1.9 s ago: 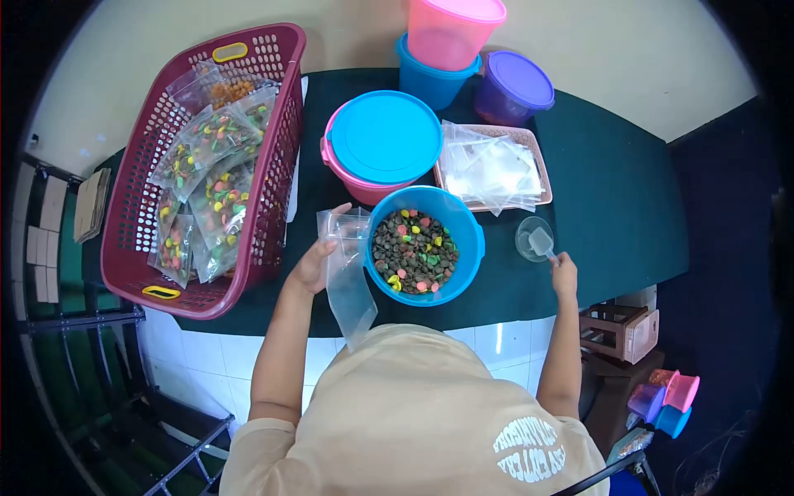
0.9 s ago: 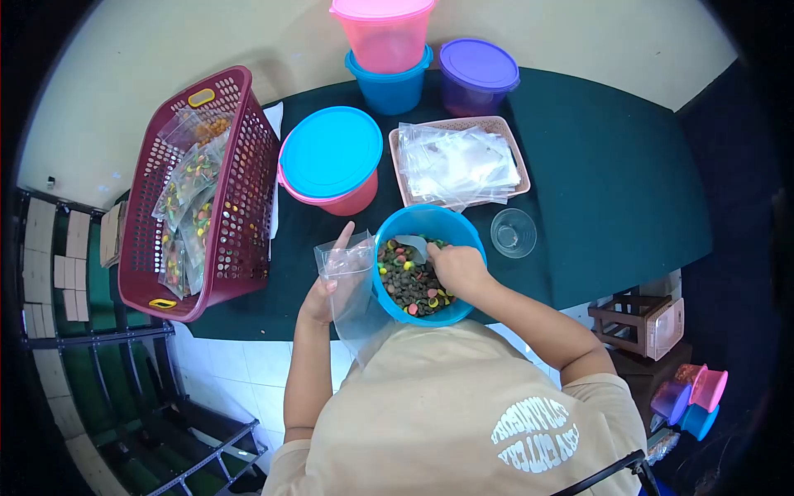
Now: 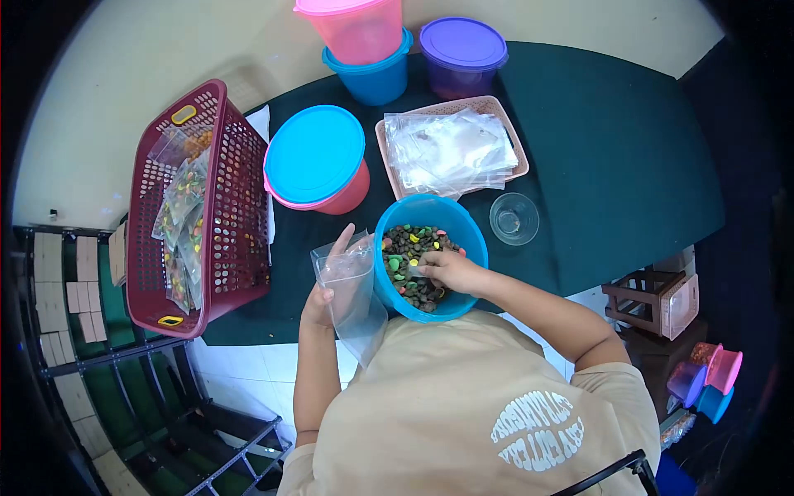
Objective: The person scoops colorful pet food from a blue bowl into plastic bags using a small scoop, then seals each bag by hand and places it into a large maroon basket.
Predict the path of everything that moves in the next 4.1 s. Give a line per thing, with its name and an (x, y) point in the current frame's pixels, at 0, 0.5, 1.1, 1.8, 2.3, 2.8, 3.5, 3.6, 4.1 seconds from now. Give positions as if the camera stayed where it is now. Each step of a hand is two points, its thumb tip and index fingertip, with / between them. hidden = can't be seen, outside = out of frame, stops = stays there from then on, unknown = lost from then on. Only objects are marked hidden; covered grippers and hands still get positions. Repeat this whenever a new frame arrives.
clear plastic zip bag: (352, 293) (324, 281) (330, 280) (346, 301) (316, 309) (299, 313) (311, 298) (313, 296) (323, 299)
small translucent scoop: (416, 269) (401, 259) (401, 253) (375, 278) (295, 297) (294, 317) (400, 254) (404, 253) (407, 272)
left hand: (335, 296)/(356, 225) (317, 281)/(324, 221) (354, 305)/(315, 246) (367, 323)/(341, 255) (321, 343)/(330, 243) (287, 345)/(319, 252) (318, 281)/(313, 247) (320, 278)/(318, 243) (323, 300)/(337, 247)
right hand: (417, 269)/(420, 277) (435, 253)/(437, 263) (437, 240)/(446, 247) (400, 269)/(414, 263) (324, 293)/(302, 276) (324, 308)/(305, 305) (416, 261)/(413, 257) (420, 259)/(418, 257) (429, 280)/(427, 276)

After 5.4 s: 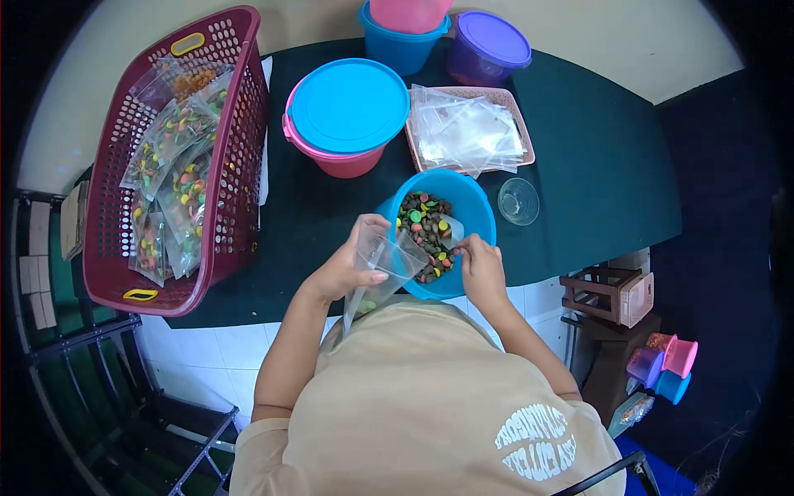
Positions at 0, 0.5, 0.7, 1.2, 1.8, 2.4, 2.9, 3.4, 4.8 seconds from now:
clear plastic zip bag: (382, 270) (386, 260) (377, 248) (355, 242) (346, 248) (374, 268) (376, 268) (329, 269) (272, 292)
small translucent scoop: (452, 231) (420, 224) (410, 223) (418, 221) (449, 216) (424, 241) (403, 240) (521, 172) (522, 211)
round blue lid: (350, 107) (350, 107) (350, 107) (350, 107) (350, 107) (350, 107) (350, 107) (350, 107) (400, 178)
left hand: (386, 281)/(387, 224) (387, 277)/(393, 221) (378, 264)/(385, 210) (359, 247)/(363, 202) (372, 275)/(341, 207) (392, 293)/(383, 223) (399, 297)/(376, 198) (254, 279)/(310, 172) (243, 300)/(228, 218)
right hand: (463, 253)/(463, 249) (437, 248)/(435, 244) (427, 251)/(425, 248) (462, 221)/(462, 217) (508, 205)/(507, 205) (475, 214)/(480, 209) (453, 257)/(453, 241) (579, 191)/(584, 191) (448, 228)/(442, 224)

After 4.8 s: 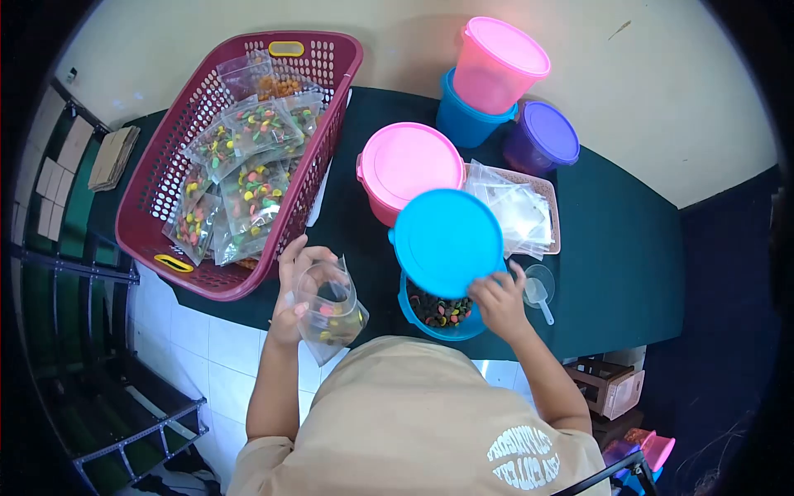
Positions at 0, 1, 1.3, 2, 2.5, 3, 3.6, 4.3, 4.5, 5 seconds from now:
clear plastic zip bag: (329, 310) (386, 355) (469, 371) (534, 340) (535, 344) (534, 340) (540, 339) (537, 339) (537, 339) (546, 330)
round blue lid: (448, 243) (452, 282) (456, 276) stops
left hand: (305, 309)/(303, 233) (363, 367)/(323, 271) (450, 392)/(437, 278) (499, 331)/(493, 318) (499, 335)/(494, 329) (494, 331)/(490, 323) (507, 336)/(505, 331) (518, 336)/(515, 334) (521, 337)/(516, 335) (512, 336)/(502, 343)
right hand: (477, 296)/(474, 292) (489, 332)/(496, 323) (497, 359)/(501, 312) (531, 336)/(538, 303) (548, 324)/(544, 318) (548, 323)/(543, 317) (542, 331)/(538, 329) (525, 338)/(524, 327) (520, 337)/(523, 328) (543, 317)/(544, 312)

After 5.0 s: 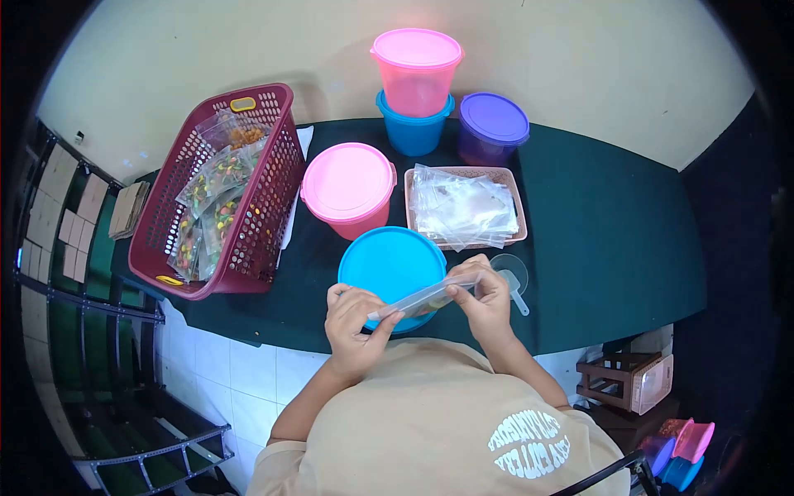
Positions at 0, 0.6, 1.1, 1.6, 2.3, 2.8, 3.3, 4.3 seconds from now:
clear plastic zip bag: (422, 299) (418, 280) (419, 315) (433, 317) (379, 294) (399, 205) (187, 218) (187, 218)
round blue lid: (392, 270) (392, 270) (392, 270) (392, 270) (392, 270) (392, 270) (392, 270) (369, 260)
left hand: (400, 311)/(385, 317) (424, 324)/(412, 287) (409, 323)/(408, 314) (395, 329)/(395, 324) (314, 282)/(321, 284) (220, 293)/(232, 272) (137, 264)/(131, 249) (222, 292)/(222, 286)
right hand: (443, 292)/(446, 287) (426, 311)/(423, 301) (428, 313)/(425, 308) (450, 316)/(444, 313) (425, 329)/(437, 269) (369, 256)/(369, 245) (194, 204)/(212, 174) (370, 317)/(374, 311)

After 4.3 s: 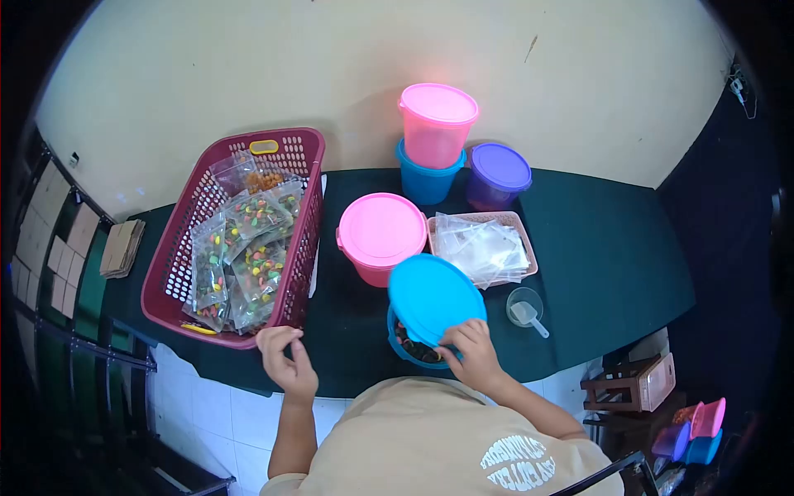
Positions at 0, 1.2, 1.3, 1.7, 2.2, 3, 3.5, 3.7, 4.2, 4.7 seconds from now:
round blue lid: (437, 299) (388, 234) stops
clear plastic zip bag: (481, 246) (498, 241) (515, 252) (503, 316) (511, 341) (498, 337) (481, 305) (491, 305) (502, 340) (434, 345)
left hand: (291, 339)/(294, 333) (406, 346)/(402, 331) (424, 342)/(421, 322) (510, 367)/(514, 293) (522, 391)/(501, 299) (498, 373)/(503, 327) (510, 347)/(483, 333) (464, 340)/(460, 343) (513, 364)/(523, 326) (424, 368)/(393, 336)
right hand: (439, 350)/(444, 343) (503, 258)/(503, 258) (533, 247)/(529, 249) (508, 312)/(507, 317) (505, 341)/(491, 344) (495, 327)/(499, 317) (491, 337)/(499, 332) (502, 320)/(510, 315) (502, 325)/(489, 314) (544, 316)/(554, 308)

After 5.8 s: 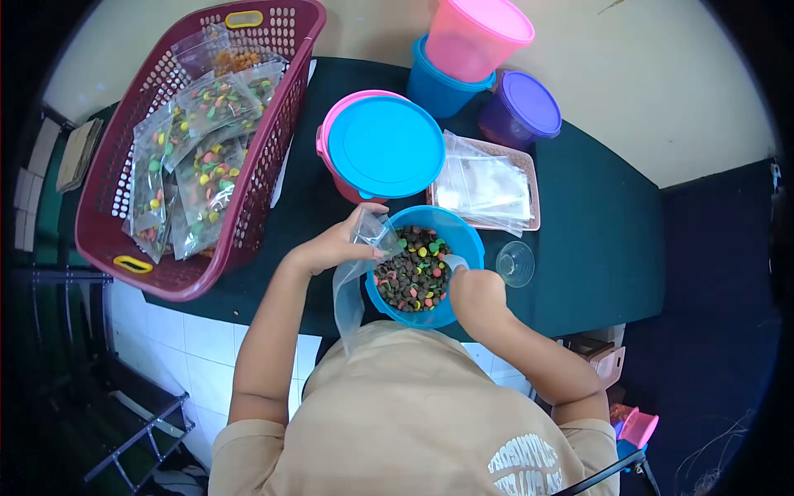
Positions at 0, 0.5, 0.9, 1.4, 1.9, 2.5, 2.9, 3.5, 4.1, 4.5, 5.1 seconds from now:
small translucent scoop: (455, 263) (406, 248) (464, 255) (439, 274) (448, 247) (426, 243) (438, 251) (456, 240) (469, 257) (478, 286) (507, 319)
clear plastic zip bag: (359, 270) (355, 269) (371, 285) (377, 287) (388, 281) (388, 274) (376, 270) (363, 260) (393, 283) (411, 290) (428, 303)
left hand: (382, 261)/(385, 211) (372, 254)/(390, 215) (390, 269)/(402, 221) (386, 264)/(391, 220) (398, 256)/(399, 214) (393, 246)/(393, 206) (382, 246)/(379, 203) (385, 277)/(347, 211) (407, 314)/(385, 243) (416, 319)/(402, 249) (436, 331)/(432, 253)
right hand: (460, 288)/(465, 284) (429, 277)/(428, 267) (474, 283)/(474, 274) (459, 293)/(453, 282) (449, 266)/(451, 262) (441, 254)/(423, 246) (449, 266)/(440, 268) (469, 256)/(469, 256) (485, 250)/(484, 254) (493, 258)/(493, 263) (468, 288)/(475, 262)

